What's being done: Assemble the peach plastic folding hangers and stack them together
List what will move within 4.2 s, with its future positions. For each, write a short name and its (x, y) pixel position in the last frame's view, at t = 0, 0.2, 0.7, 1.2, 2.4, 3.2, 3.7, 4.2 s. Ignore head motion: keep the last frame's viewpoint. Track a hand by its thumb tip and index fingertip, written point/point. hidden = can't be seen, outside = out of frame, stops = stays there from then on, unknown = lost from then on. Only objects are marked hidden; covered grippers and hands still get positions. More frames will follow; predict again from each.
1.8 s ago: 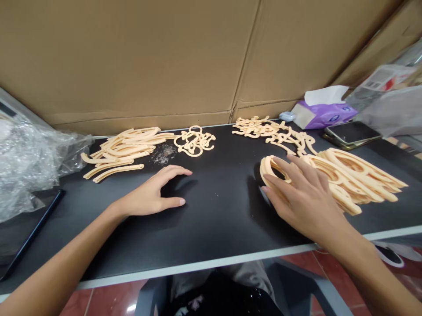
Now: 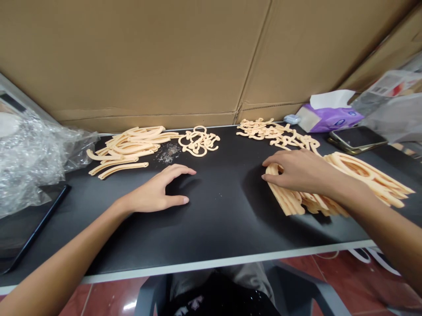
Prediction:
peach hanger arm: (123, 168) (123, 168) (122, 170) (147, 169) (159, 173) (170, 172) (167, 175) (183, 168)
peach hanger hook: hidden hidden hidden hidden (209, 154) (190, 161) (169, 135) (163, 138)
left hand: (187, 198)/(196, 174) (188, 197)/(196, 174) (137, 168)/(144, 157) (163, 167)/(167, 167) (179, 172)/(182, 171) (180, 170)/(179, 172) (163, 154)/(164, 155) (171, 158)/(165, 160)
right hand: (265, 172)/(263, 166) (253, 166)/(252, 160) (200, 155)/(200, 152) (208, 156)/(201, 152) (210, 149)/(206, 153) (195, 153)/(191, 160) (183, 179)/(177, 176) (193, 169)/(193, 170)

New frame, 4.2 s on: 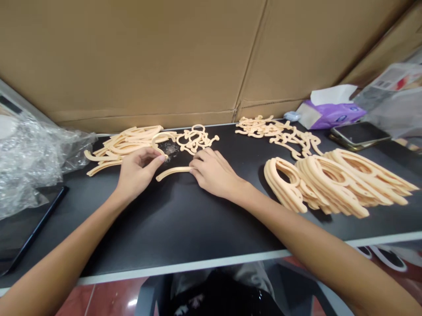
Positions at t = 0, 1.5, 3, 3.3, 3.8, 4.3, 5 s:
peach hanger arm: (181, 169) (201, 151) (199, 159) (199, 160) (198, 160) (198, 157) (203, 151)
peach hanger hook: (160, 139) (172, 150) (171, 176) (173, 176) (173, 176) (170, 168) (161, 164)
left hand: (168, 159)/(163, 161) (179, 167)/(176, 168) (183, 183)/(183, 182) (182, 182)/(182, 182) (182, 180)/(182, 180) (181, 176)/(179, 176) (178, 171)/(175, 173)
right hand: (191, 170)/(191, 171) (189, 158)/(192, 158) (189, 168)/(187, 168) (189, 168)/(187, 170) (189, 166)/(187, 168) (189, 164)/(187, 167) (189, 157)/(190, 159)

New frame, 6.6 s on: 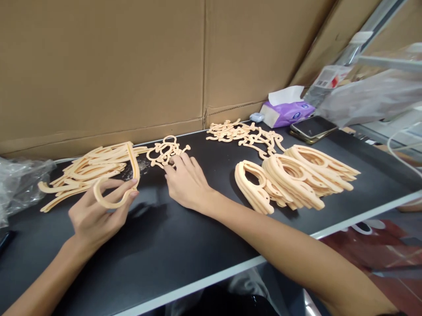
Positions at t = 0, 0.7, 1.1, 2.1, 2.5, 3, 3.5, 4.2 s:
peach hanger arm: (134, 162) hidden hidden (110, 201) (111, 203) (104, 204) (83, 209) (80, 210)
peach hanger hook: (109, 195) (122, 192) (125, 191) (140, 185) (141, 183) (136, 175) (118, 174) (116, 176)
small peach hanger clip: hidden hidden (171, 163) (160, 172) (159, 170) (167, 178) (166, 179) (164, 175)
left hand: (131, 189)/(135, 182) (140, 192)/(141, 194) (142, 194)/(144, 197) (150, 195)/(150, 194) (145, 193)/(150, 192) (139, 189)/(142, 191) (116, 182)/(118, 184) (117, 182)/(118, 183)
right hand: (169, 174)/(168, 173) (170, 174)/(171, 169) (172, 175)/(170, 170) (169, 173)/(167, 173) (170, 162)/(167, 168) (177, 169)/(177, 172) (171, 175)/(174, 175) (171, 172)/(175, 176)

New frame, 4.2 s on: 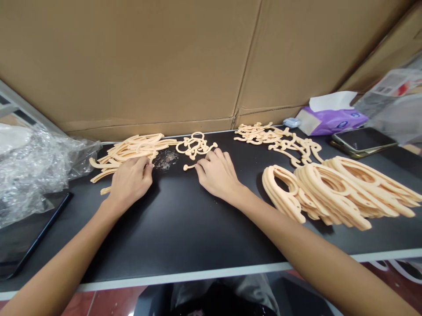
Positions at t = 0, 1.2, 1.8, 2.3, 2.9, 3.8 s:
peach hanger hook: (149, 160) (155, 154) (168, 156) (163, 153) (165, 154) (165, 157)
small peach hanger clip: (191, 166) (195, 159) hidden hidden hidden hidden
peach hanger arm: hidden hidden (177, 190) (181, 173) (187, 169) (199, 164)
left hand: (150, 165)/(150, 167) (158, 167)/(157, 170) (174, 175)/(173, 177) (168, 170)/(167, 173) (171, 172)/(171, 172) (178, 177)/(178, 175)
right hand: (199, 164)/(201, 168) (197, 166)/(200, 160) (178, 184)/(178, 176) (186, 177)/(185, 174) (194, 166)/(188, 167) (178, 173)/(178, 170)

